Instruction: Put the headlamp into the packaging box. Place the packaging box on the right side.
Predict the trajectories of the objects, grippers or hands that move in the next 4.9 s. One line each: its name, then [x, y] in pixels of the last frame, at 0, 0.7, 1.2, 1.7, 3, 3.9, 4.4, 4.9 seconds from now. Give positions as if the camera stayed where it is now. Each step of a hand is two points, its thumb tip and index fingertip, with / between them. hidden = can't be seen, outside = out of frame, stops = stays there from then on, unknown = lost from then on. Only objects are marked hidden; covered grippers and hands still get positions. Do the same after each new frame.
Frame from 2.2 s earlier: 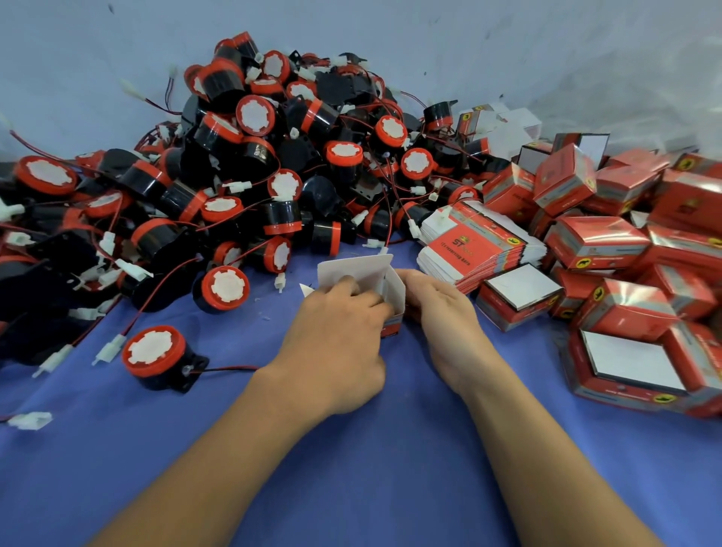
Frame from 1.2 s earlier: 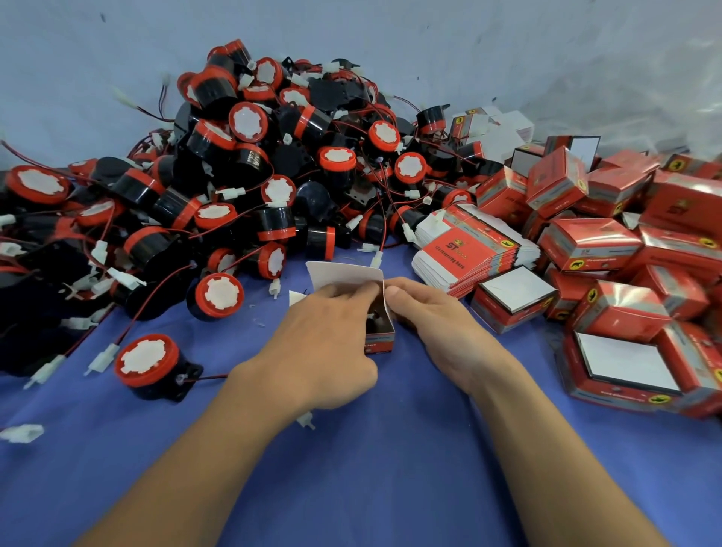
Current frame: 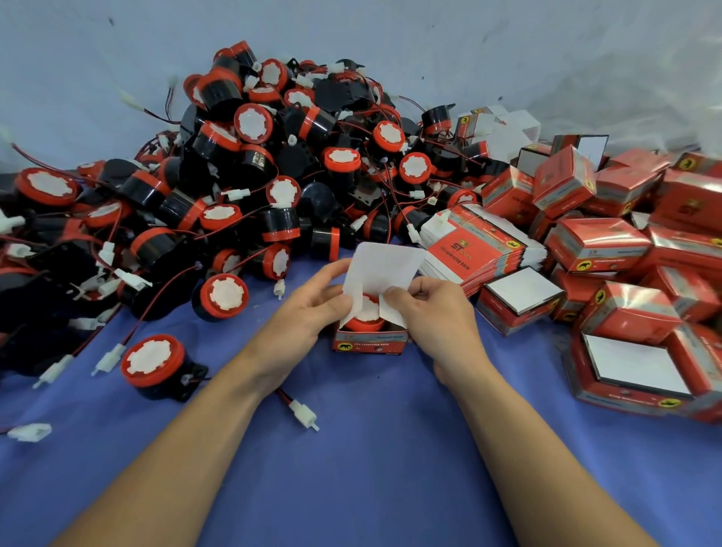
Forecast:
red cardboard packaging box: [370, 321] [367, 332] [371, 331] [370, 335] [367, 330] [367, 317] [379, 310] [617, 139]
left hand: [348, 296]/[361, 261] [349, 314]/[370, 301] [360, 348]/[376, 306] [355, 316]/[373, 301] [358, 329]/[375, 295] [358, 344]/[360, 297] [381, 310]/[367, 261] [489, 140]/[493, 150]
right hand: [387, 286]/[390, 304] [401, 323]/[375, 305] [386, 351]/[375, 306] [381, 322]/[372, 304] [385, 338]/[387, 297] [373, 356]/[374, 309] [376, 337]/[380, 303] [625, 115]/[560, 172]

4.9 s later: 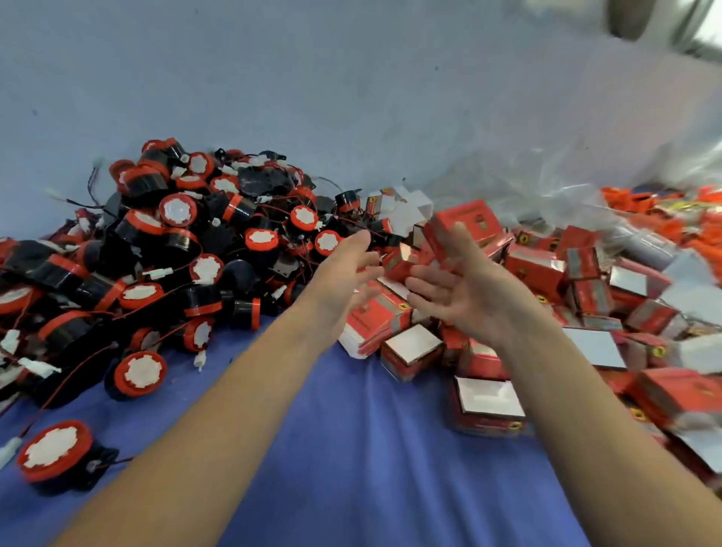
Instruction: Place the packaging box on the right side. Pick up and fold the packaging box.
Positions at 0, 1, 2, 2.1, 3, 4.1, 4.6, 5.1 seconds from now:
red cardboard packaging box: [465, 228] [500, 222] stops
red and white folding box: hidden [360, 297] [336, 329] [335, 328] [328, 333] [312, 332] [262, 281] [308, 350]
stack of flat red and white box blanks: [373, 318] [357, 330] [369, 318] [366, 319] [364, 332] [377, 338] [351, 350] [362, 325]
left hand: [367, 235]/[375, 239] [327, 303]/[339, 300] [359, 348]/[365, 324] [346, 342]/[354, 324] [302, 338]/[315, 338] [343, 363]/[368, 346] [232, 299]/[261, 264] [242, 371]/[281, 341]
right hand: [445, 226]/[421, 256] [382, 319]/[388, 287] [394, 318]/[392, 313] [386, 317]/[384, 320] [392, 291]/[380, 297] [363, 291]/[368, 301] [365, 296]/[368, 300] [335, 360]/[330, 314]

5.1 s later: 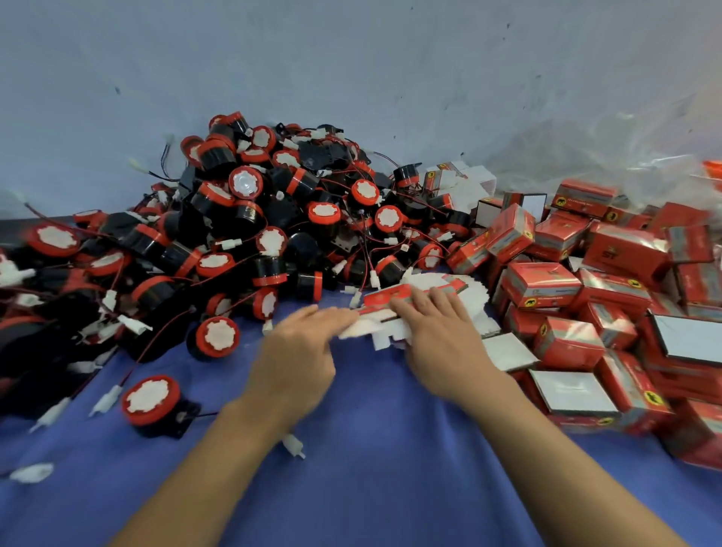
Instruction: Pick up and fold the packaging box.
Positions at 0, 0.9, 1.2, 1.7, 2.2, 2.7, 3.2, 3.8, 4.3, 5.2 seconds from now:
red and white folding box: [372, 325] [368, 338] [350, 334] [331, 325] [331, 353] [333, 330] [351, 351] [352, 346] [343, 343] [353, 335]
left hand: [311, 341]/[347, 314] [340, 338]/[348, 345] [327, 326]/[339, 339] [306, 287]/[316, 282] [350, 333]/[371, 324] [336, 291]/[341, 282] [347, 295]/[328, 303] [344, 318]/[324, 322] [339, 321]/[315, 253] [355, 341]/[348, 309]
right hand: [397, 338]/[393, 291] [373, 349]/[367, 307] [361, 348]/[354, 341] [352, 347]/[345, 345] [375, 340]/[361, 339] [358, 345]/[349, 328] [384, 308]/[359, 302] [373, 333]/[385, 327] [364, 338]/[368, 320] [375, 329]/[378, 320]

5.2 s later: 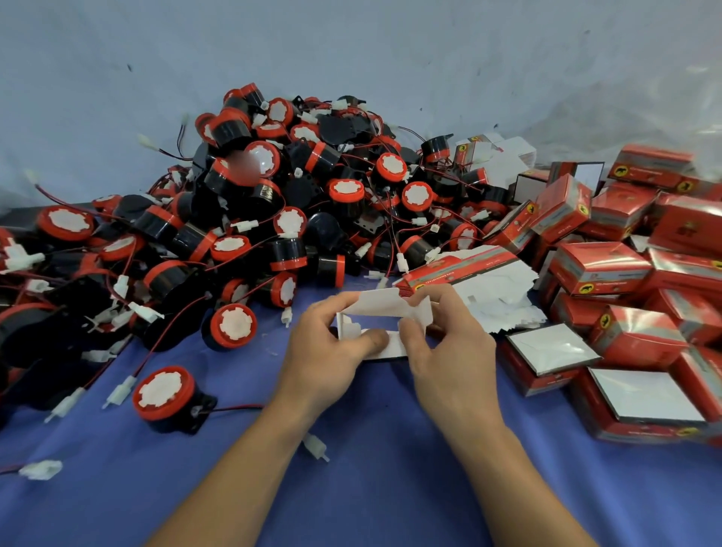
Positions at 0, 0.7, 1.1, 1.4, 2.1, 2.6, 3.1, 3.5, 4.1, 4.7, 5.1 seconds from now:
red and white folding box: [381, 325] [381, 330] [393, 323] [377, 328] [372, 345] [369, 349] [366, 346] [367, 346] [369, 348] [352, 334] [366, 333]
left hand: [383, 332]/[374, 295] [386, 337]/[361, 261] [369, 300]/[406, 307] [368, 325]/[383, 292] [356, 339]/[382, 316] [335, 349]/[379, 324] [363, 342]/[383, 312] [359, 335]/[376, 315] [361, 342]/[380, 318] [337, 312]/[318, 257] [339, 335]/[360, 304]
right hand: [406, 318]/[409, 308] [399, 325]/[394, 311] [417, 319]/[406, 298] [398, 323]/[389, 304] [392, 328]/[369, 313] [375, 350]/[374, 314] [369, 347]/[373, 317] [380, 345]/[375, 313] [380, 342]/[375, 319] [365, 372]/[358, 356] [405, 374]/[387, 366]

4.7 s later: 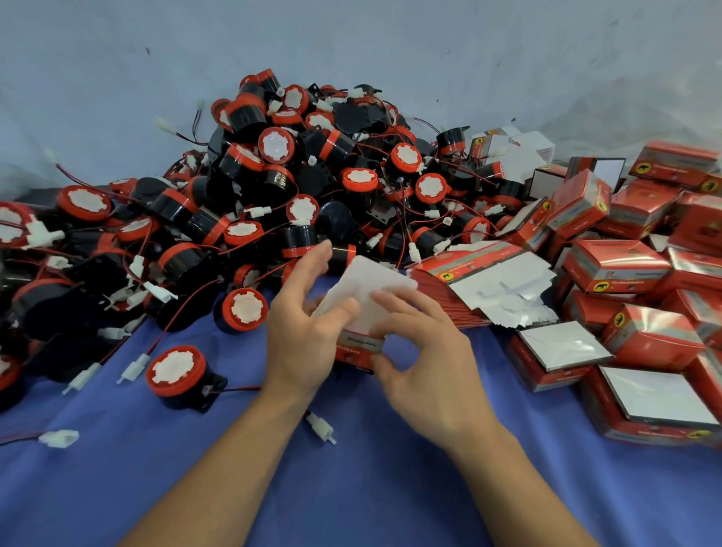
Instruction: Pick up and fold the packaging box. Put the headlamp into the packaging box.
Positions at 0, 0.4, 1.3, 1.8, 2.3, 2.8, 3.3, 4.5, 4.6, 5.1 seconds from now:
red and white folding box: [361, 321] [374, 322] [375, 318] [380, 318] [350, 309] [343, 308] [347, 305] [348, 307] [348, 301] [341, 320]
round red and black headlamp: [360, 182] [360, 182] [360, 182] [360, 182] [360, 182] [360, 182] [377, 170] [343, 388] [344, 367] [359, 293]
left hand: [347, 300]/[330, 244] [347, 323]/[370, 293] [359, 319]/[377, 302] [368, 328]/[382, 301] [319, 303]/[326, 296] [311, 315]/[319, 279] [317, 313]/[327, 291] [320, 314]/[329, 291] [322, 314]/[330, 290] [351, 300]/[362, 300]
right hand: [373, 360]/[367, 343] [412, 363]/[394, 356] [380, 376]/[376, 353] [383, 362]/[371, 346] [392, 331]/[389, 297] [367, 211]/[389, 160] [359, 189]/[373, 156] [338, 419]/[323, 365] [333, 403]/[339, 341] [346, 325]/[360, 258]

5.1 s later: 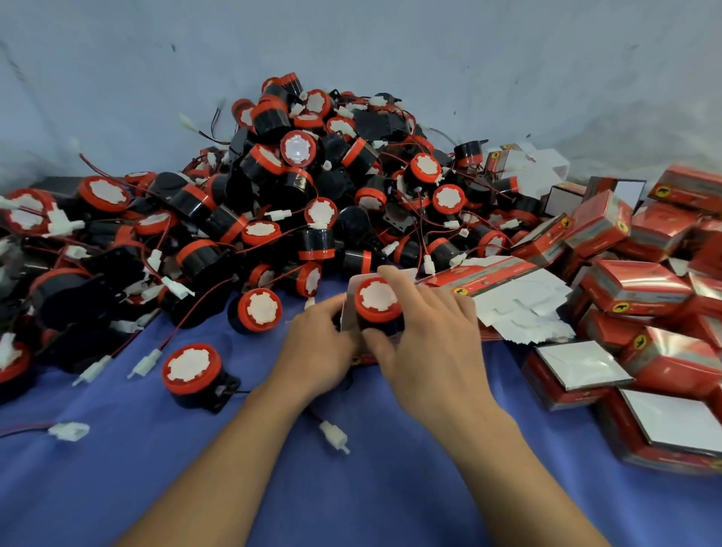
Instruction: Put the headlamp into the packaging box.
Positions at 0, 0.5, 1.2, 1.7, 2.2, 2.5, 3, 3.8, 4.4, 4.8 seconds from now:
red and white folding box: [357, 327] [370, 323] [377, 333] [384, 331] [384, 332] [382, 331] [380, 331] [384, 334] [382, 333] [388, 335]
round red and black headlamp: [378, 301] [372, 320] [371, 332] [370, 328] [375, 331] stops
left hand: [367, 307]/[378, 308] [351, 344]/[393, 303] [376, 333]/[393, 305] [378, 324]/[385, 300] [383, 327]/[384, 302] [390, 329]/[384, 302] [390, 334]/[387, 301] stops
right hand: [363, 332]/[380, 266] [375, 326]/[385, 313] [404, 327]/[381, 338] [432, 346]/[426, 349] [409, 313]/[416, 312] [413, 321]/[402, 322] [406, 329]/[392, 331] [417, 358]/[385, 357] [405, 323]/[403, 317] [434, 319]/[427, 311]

